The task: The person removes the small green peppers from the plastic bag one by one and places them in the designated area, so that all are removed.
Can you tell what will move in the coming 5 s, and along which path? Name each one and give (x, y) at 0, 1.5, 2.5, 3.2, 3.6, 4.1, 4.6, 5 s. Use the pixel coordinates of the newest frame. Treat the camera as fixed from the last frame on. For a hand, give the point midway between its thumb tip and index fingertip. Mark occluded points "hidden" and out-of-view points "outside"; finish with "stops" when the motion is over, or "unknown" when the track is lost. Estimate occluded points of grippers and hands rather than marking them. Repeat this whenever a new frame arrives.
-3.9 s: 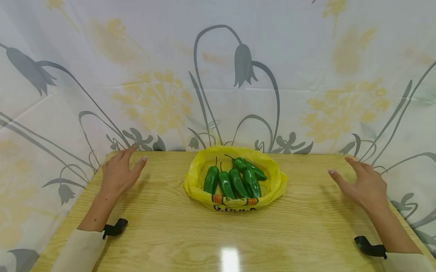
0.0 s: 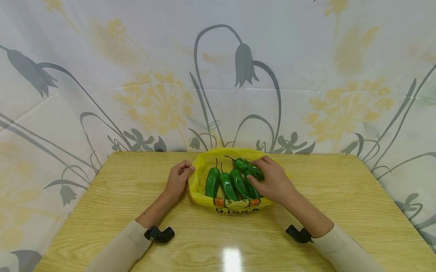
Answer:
small green pepper: (252, 184) (253, 181) (257, 173) (266, 168) (272, 168) (283, 167) (294, 165) (297, 167)
right hand: (251, 171) (253, 177) (257, 165) (267, 158) (274, 158) (284, 157) (293, 155) (297, 156)

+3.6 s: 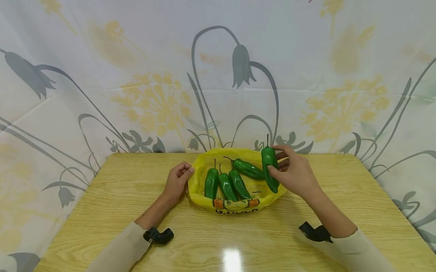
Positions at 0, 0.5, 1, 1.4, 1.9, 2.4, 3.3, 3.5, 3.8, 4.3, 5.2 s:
small green pepper: (270, 168) (281, 167) (292, 164) (295, 167) (295, 169) (294, 172) stops
right hand: (272, 158) (282, 157) (291, 154) (295, 156) (296, 159) (295, 162) (294, 166) (295, 167) (295, 167) (297, 168) (290, 160)

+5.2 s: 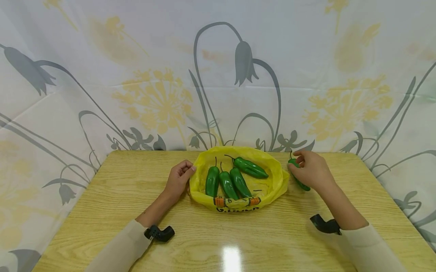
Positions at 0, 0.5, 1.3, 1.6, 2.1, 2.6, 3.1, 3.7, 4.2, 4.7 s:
right hand: (291, 159) (284, 159) (255, 166) (250, 165) (248, 167) (251, 166) (250, 169) (249, 169) (250, 168) (251, 166)

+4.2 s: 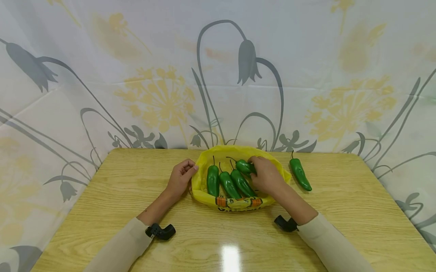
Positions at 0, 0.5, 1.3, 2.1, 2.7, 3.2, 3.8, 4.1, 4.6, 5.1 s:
small green pepper: (248, 168) (250, 167) (256, 163) (270, 164) (280, 163) (287, 161) (300, 160) (306, 162) (312, 167) (315, 169)
right hand: (251, 168) (253, 165) (258, 161) (271, 162) (280, 161) (288, 159) (302, 158) (308, 159) (314, 162) (318, 164)

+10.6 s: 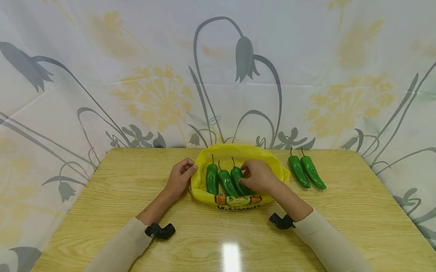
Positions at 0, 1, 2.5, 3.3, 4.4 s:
small green pepper: (240, 181) (241, 179) (254, 169) (270, 171) (293, 171)
right hand: (241, 176) (242, 174) (254, 161) (270, 163) (291, 161)

